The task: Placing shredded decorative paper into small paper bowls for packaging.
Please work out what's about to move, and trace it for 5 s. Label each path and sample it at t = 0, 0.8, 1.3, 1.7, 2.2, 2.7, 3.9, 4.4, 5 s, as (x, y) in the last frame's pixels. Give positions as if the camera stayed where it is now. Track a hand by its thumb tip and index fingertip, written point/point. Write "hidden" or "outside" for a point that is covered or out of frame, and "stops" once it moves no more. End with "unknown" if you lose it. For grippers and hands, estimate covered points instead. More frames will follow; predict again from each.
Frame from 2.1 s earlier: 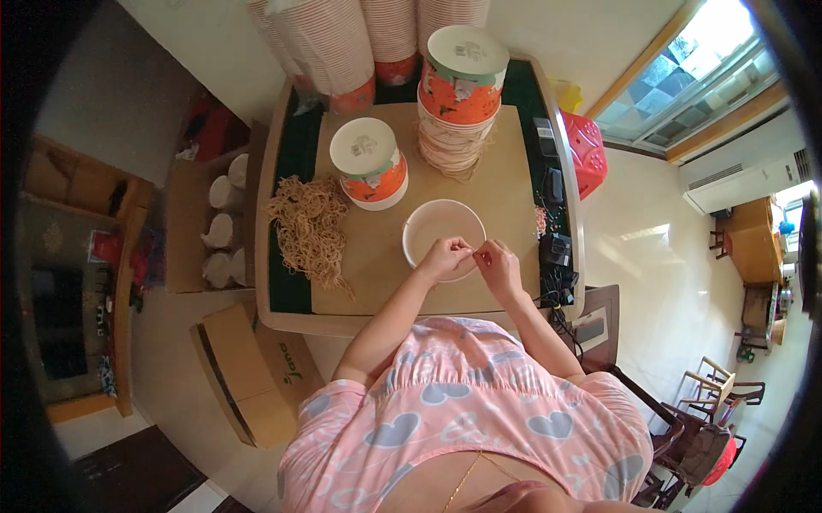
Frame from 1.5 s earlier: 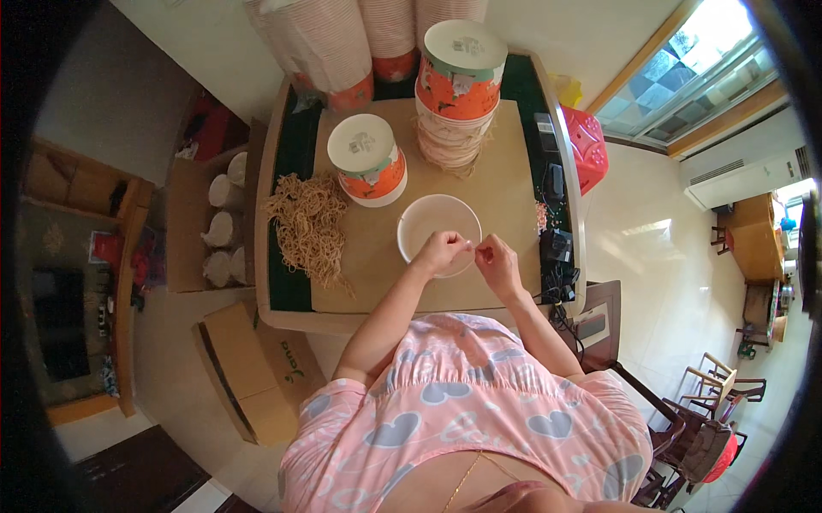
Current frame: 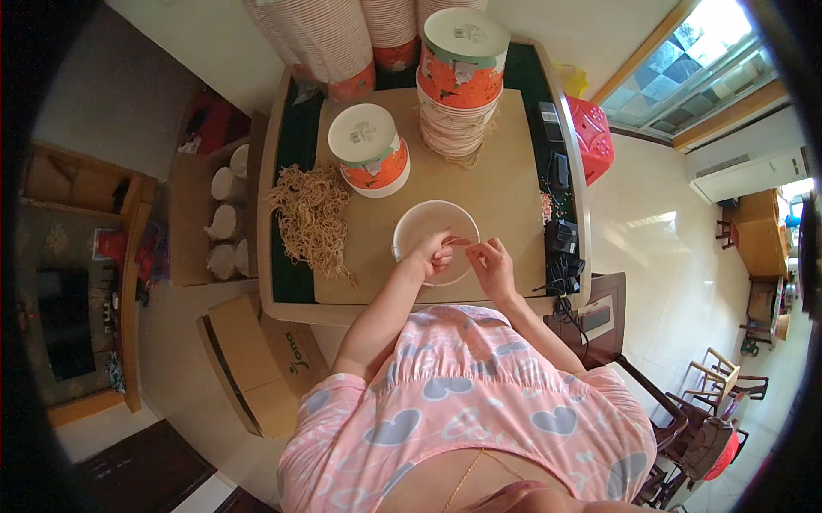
right hand: (469, 256)/(471, 250) (473, 246)/(473, 240) (470, 251)/(470, 245) (472, 237)/(473, 234) (467, 230)/(471, 220) (468, 237)/(468, 213) stops

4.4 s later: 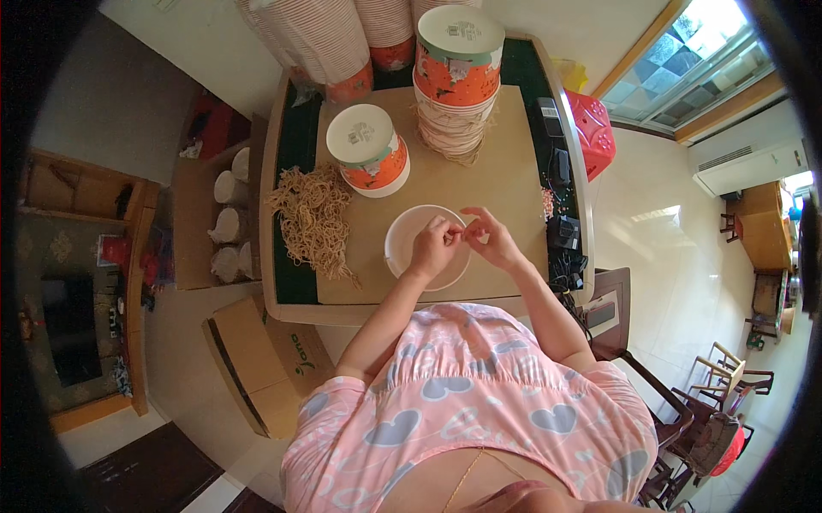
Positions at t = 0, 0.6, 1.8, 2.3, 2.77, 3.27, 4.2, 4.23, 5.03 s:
right hand: (468, 240)/(464, 213) (470, 238)/(467, 214) (469, 238)/(471, 212) (467, 243)/(465, 226) (462, 242)/(465, 239) (462, 244)/(460, 235) (462, 242)/(461, 240) (460, 241)/(460, 240) (457, 243)/(455, 242)

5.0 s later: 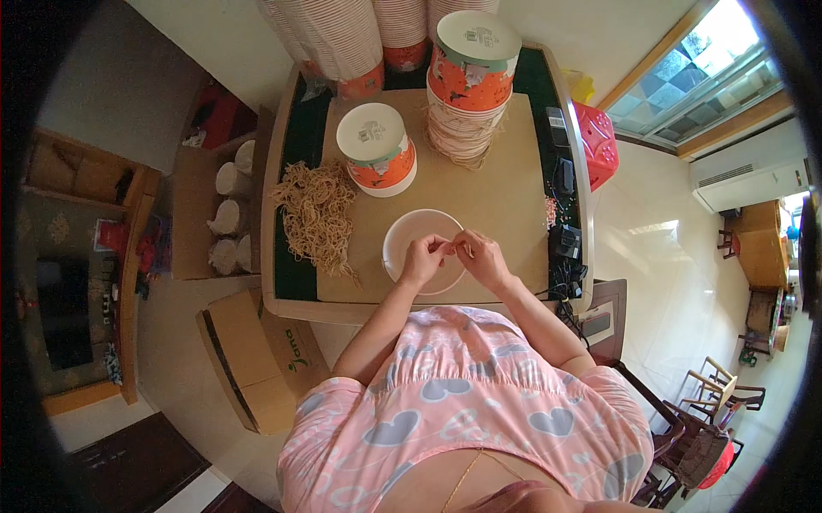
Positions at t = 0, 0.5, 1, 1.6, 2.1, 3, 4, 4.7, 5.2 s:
orange paper bucket: (425, 250) (428, 244) (430, 246) (428, 244) (441, 250) (462, 257) (473, 57) stops
orange paper bucket: (374, 144) (374, 144) (374, 144) (374, 144) (374, 144) (374, 144) (374, 144) (373, 144) (376, 127)
tan paper cord: (455, 244) (455, 245) (453, 244) (465, 247) (481, 247) hidden hidden hidden hidden
left hand: (449, 243)/(451, 247) (446, 243)/(448, 248) (444, 242)/(446, 246) (464, 252)/(463, 259) (475, 257)/(476, 259) (420, 235)/(426, 237) (417, 192)/(420, 169) (344, 147)/(339, 152) (343, 137)/(342, 145)
right hand: (461, 247)/(458, 245) (462, 248)/(461, 242) (463, 248)/(461, 244) (468, 244)/(469, 241) (479, 239)/(476, 232) (485, 225)/(480, 220) (508, 20)/outside (480, 110)/(471, 97) (425, 162)/(420, 161)

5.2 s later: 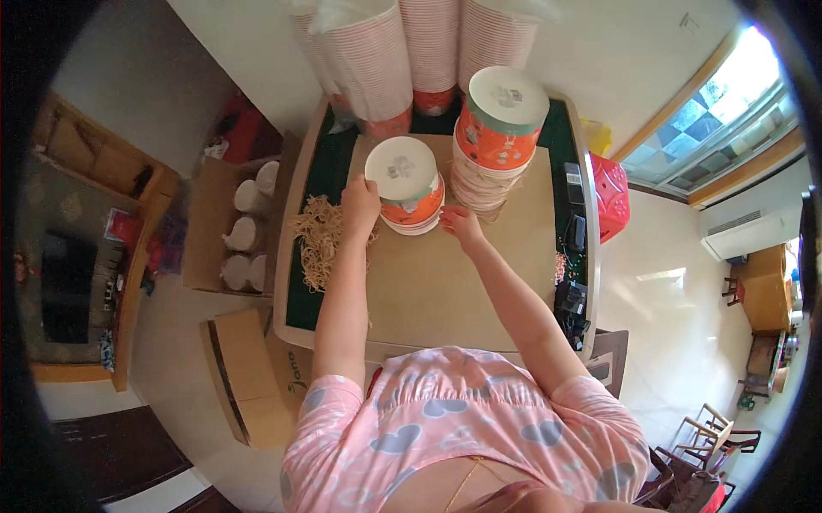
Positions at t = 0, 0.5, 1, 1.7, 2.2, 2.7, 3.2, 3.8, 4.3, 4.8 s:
orange paper bucket: (403, 180) (391, 167) (407, 238) (454, 275) (444, 280) (448, 316) (448, 316) (452, 299) (431, 263) (433, 262)
orange paper bucket: hidden hidden (463, 229) (543, 267) (503, 280) (475, 288) (527, 270) (519, 263) stops
tan paper cord: hidden hidden hidden hidden hidden hidden hidden (319, 212) (384, 253) (442, 307)
left hand: (368, 180)/(367, 187) (353, 172)/(354, 173) (366, 258)/(372, 260) (436, 296)/(432, 299) (428, 292)/(433, 299) (404, 271)/(401, 271) (344, 264)/(341, 264) (309, 204)/(308, 210) (406, 276)/(405, 277) (444, 317)/(440, 319)
right hand: (444, 211)/(440, 209) (443, 197)/(438, 197) (471, 249)/(467, 248) (517, 278)/(526, 281) (475, 315)/(481, 313) (459, 333)/(465, 327) (510, 288)/(514, 287) (456, 349)/(451, 334) (431, 295)/(421, 289) (467, 308)/(460, 306)

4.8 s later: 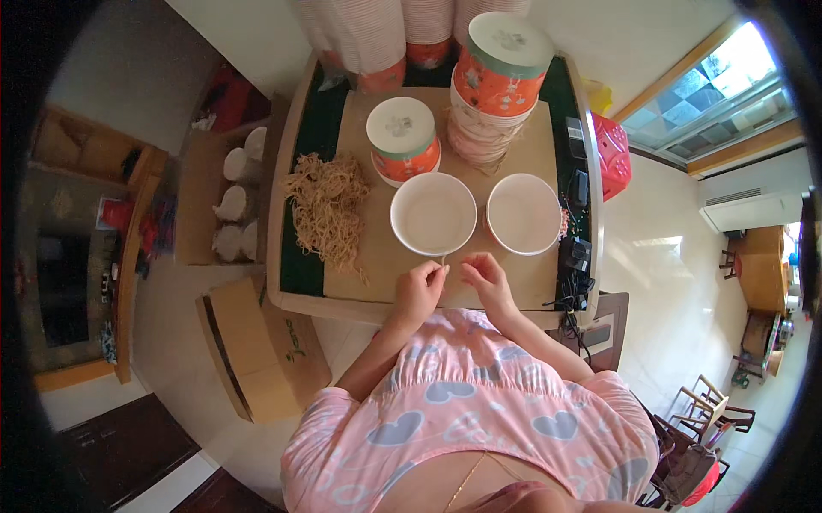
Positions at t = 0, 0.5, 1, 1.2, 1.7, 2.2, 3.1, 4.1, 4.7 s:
orange paper bucket: (433, 214) (433, 214) (430, 212) (412, 209) (429, 237) (417, 227) (419, 228) (420, 233) (421, 238)
tan paper cord: (443, 262) (471, 263) (489, 230) (491, 259) (443, 234) (451, 227) (459, 257) (457, 242) (449, 239)
left hand: (446, 272)/(442, 274) (457, 302)/(450, 300) (478, 220)/(465, 212) (450, 226)/(444, 225) (409, 238)/(412, 232) (436, 239)/(438, 231) (442, 243)/(445, 232) (451, 240)/(453, 236) (444, 228)/(448, 234)
right hand: (470, 261)/(462, 260) (485, 240)/(474, 248) (496, 234)/(485, 237) (491, 243)/(485, 241) (444, 241)/(443, 243) (455, 234)/(449, 230) (457, 237)/(453, 237) (462, 242)/(455, 238) (452, 264)/(448, 260)

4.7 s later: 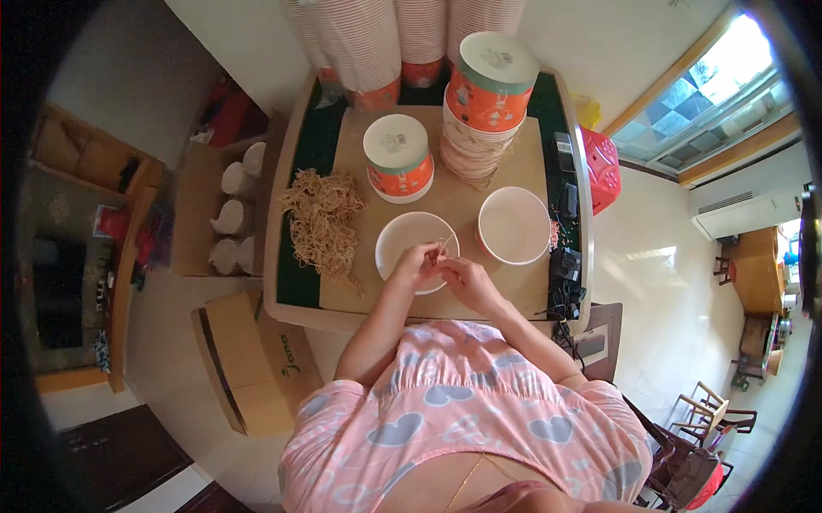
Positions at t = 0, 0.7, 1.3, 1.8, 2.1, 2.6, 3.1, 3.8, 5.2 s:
orange paper bucket: (416, 250) (416, 250) (410, 255) (411, 260) (410, 261) (404, 261) stops
tan paper cord: (443, 251) (437, 268) (441, 253) (440, 261) (444, 259) (440, 251) (438, 255) stops
left hand: (438, 241)/(441, 247) (433, 248)/(437, 250) (436, 252)/(438, 258) (441, 255)/(439, 263) (440, 257)/(440, 261) (438, 253)/(439, 250) (433, 249)/(430, 253) (441, 265)/(440, 263) (434, 261)/(432, 260)
right hand: (445, 274)/(442, 271) (445, 265)/(443, 257) (451, 258)/(446, 249) (445, 268)/(447, 262) (448, 263)/(450, 260) (445, 251)/(448, 248) (446, 256)/(448, 253) (447, 256)/(449, 253) (444, 264)/(442, 263)

